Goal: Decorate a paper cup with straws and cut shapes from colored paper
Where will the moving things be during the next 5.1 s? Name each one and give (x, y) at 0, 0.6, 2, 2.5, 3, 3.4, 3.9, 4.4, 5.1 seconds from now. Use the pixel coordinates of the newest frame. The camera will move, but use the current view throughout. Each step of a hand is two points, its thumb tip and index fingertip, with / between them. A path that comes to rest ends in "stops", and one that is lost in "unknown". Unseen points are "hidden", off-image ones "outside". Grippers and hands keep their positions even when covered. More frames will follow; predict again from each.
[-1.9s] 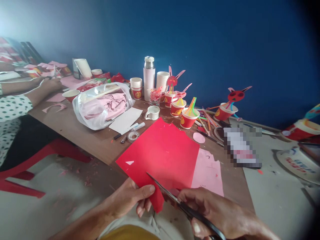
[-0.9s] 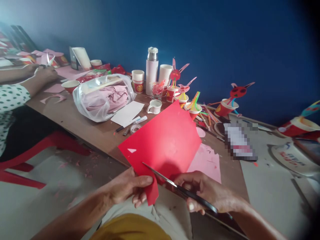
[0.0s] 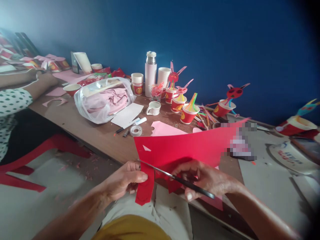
black-handled scissors: (175, 178) (172, 164) (183, 146) (178, 148) (180, 149) (186, 149) (187, 139) stops
large red paper sheet: (182, 152) (180, 167) (180, 167) (180, 165) (181, 165) (188, 167) (188, 163) (187, 158) (187, 158)
small red paper piece: (145, 185) (145, 181) (156, 143) (149, 171) (149, 176) (149, 178) (154, 184) (131, 157) (128, 121)
left hand: (148, 177)/(142, 187) (148, 177)/(143, 187) (157, 143)/(154, 148) (146, 168)/(152, 163) (145, 173)/(153, 167) (145, 174)/(152, 170) (147, 180)/(152, 183) (132, 159)/(137, 155) (132, 122)/(132, 122)
right hand: (184, 200)/(173, 184) (178, 178)/(169, 170) (181, 153)/(179, 148) (187, 156)/(180, 146) (191, 157)/(184, 146) (196, 158)/(191, 147) (193, 146)/(192, 141) (193, 141)/(193, 137) (195, 144)/(193, 138)

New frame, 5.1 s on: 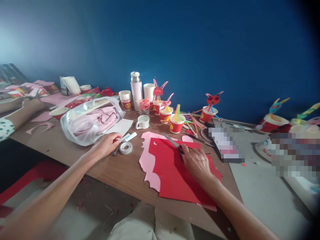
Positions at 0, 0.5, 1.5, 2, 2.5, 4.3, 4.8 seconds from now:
small red paper piece: (118, 139) (124, 139) (130, 117) (116, 127) (107, 144) (134, 154) (112, 148)
white and blue glue stick: (131, 137) (132, 137) (133, 125) stops
white marker with black cap: (123, 138) (123, 138) (123, 138) (123, 138) (120, 144) (137, 138) (135, 140)
left hand: (121, 140)/(122, 140) (129, 142)/(125, 141) (135, 122)/(132, 123) (122, 131)/(119, 132) (113, 147)/(110, 149) (134, 152)/(138, 153) (119, 150)/(113, 152)

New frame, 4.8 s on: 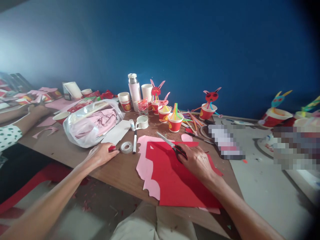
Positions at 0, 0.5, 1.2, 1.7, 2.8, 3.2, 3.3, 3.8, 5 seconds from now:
black-handled scissors: (174, 146) (171, 152) (168, 153) (167, 151) stops
small red paper piece: (112, 149) (139, 139) (160, 136) (160, 137) (157, 133) (157, 132) (157, 132) (158, 135) (157, 131)
slim dark pen: hidden (150, 138) (167, 138) (167, 138) (166, 135) (171, 136) (171, 137) (169, 138) (181, 132)
left hand: (118, 150)/(113, 153) (155, 139)/(154, 137) (167, 138)/(167, 136) (166, 137)/(166, 136) (164, 134)/(165, 134) (163, 133)/(165, 133) (164, 134)/(165, 134) (165, 137)/(165, 137) (158, 130)/(159, 129)
right hand: (181, 154)/(178, 147) (179, 159)/(176, 155) (177, 156)/(174, 156) (176, 146)/(171, 145) (195, 136)/(192, 136) (189, 142)/(185, 143) (188, 143)/(185, 143) (181, 143)/(179, 143) (178, 157)/(174, 153)

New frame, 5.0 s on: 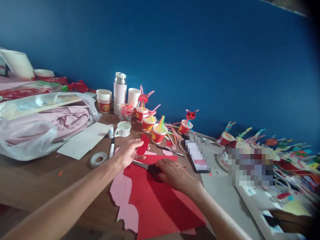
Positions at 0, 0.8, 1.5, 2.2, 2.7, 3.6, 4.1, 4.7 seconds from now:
black-handled scissors: (149, 168) (172, 149) (166, 154) (166, 157) (155, 162) (154, 164) stops
small red paper piece: (143, 144) (138, 136) (151, 156) (153, 159) (143, 147) (143, 146) (144, 148) (143, 149)
left hand: (144, 143)/(146, 142) (141, 137)/(136, 136) (155, 156)/(152, 156) (159, 166)/(158, 167) (149, 154)/(148, 155) stops
right hand: (161, 174)/(157, 169) (179, 166)/(168, 153) (163, 168)/(162, 158) (158, 168)/(162, 160) (155, 175)/(153, 168) (154, 177)/(151, 170) stops

